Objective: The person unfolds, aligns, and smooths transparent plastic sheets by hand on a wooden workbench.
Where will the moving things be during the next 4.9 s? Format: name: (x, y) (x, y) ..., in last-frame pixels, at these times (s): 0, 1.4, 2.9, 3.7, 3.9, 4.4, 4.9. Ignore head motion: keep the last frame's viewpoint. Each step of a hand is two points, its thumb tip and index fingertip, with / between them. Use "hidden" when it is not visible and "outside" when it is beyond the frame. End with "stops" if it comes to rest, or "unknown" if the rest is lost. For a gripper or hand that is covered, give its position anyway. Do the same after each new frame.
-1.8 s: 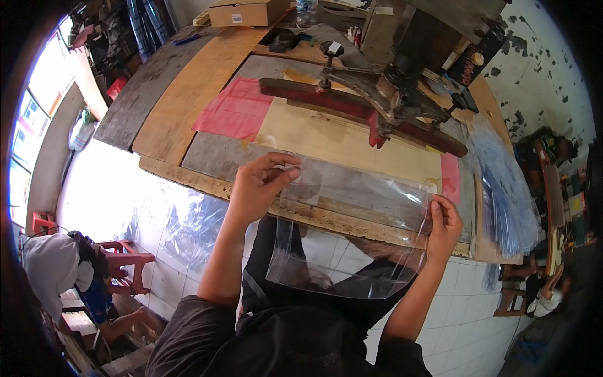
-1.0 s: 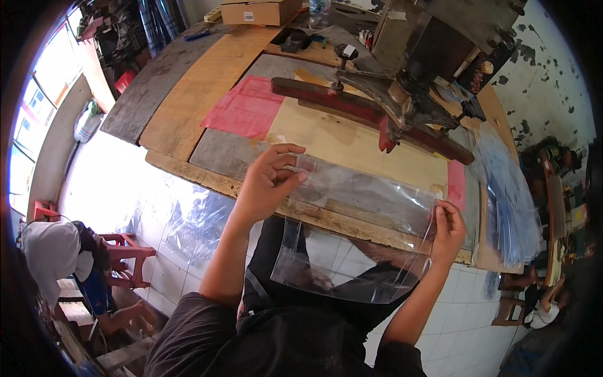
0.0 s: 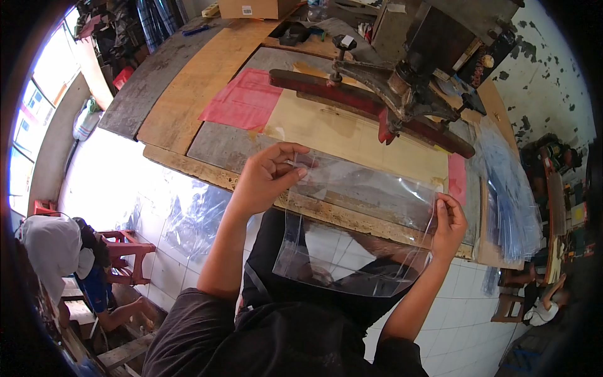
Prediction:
left hand: (302, 171)/(304, 151) (308, 184)/(321, 173) (354, 230)/(339, 185) (352, 230)/(351, 193) (348, 230)/(348, 193) (342, 227)/(343, 192) (343, 227)/(341, 191)
right hand: (439, 201)/(437, 196) (435, 222)/(434, 214) (386, 241)/(400, 209) (386, 242)/(405, 209) (387, 242)/(407, 210) (392, 239)/(415, 210) (393, 236)/(422, 208)

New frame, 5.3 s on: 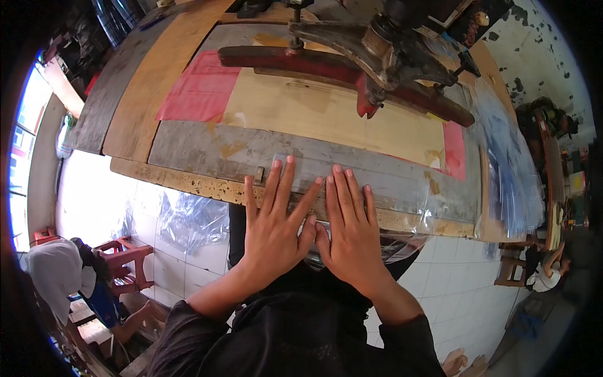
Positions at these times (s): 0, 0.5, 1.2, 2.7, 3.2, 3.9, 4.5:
left hand: (312, 219)/(317, 181) (304, 217)/(312, 181) stops
right hand: (319, 225)/(332, 180) (375, 230)/(392, 190) (384, 231)/(404, 192) (429, 221)/(441, 206) (432, 217)/(442, 214) (432, 211)/(444, 214) (435, 208)/(438, 194)

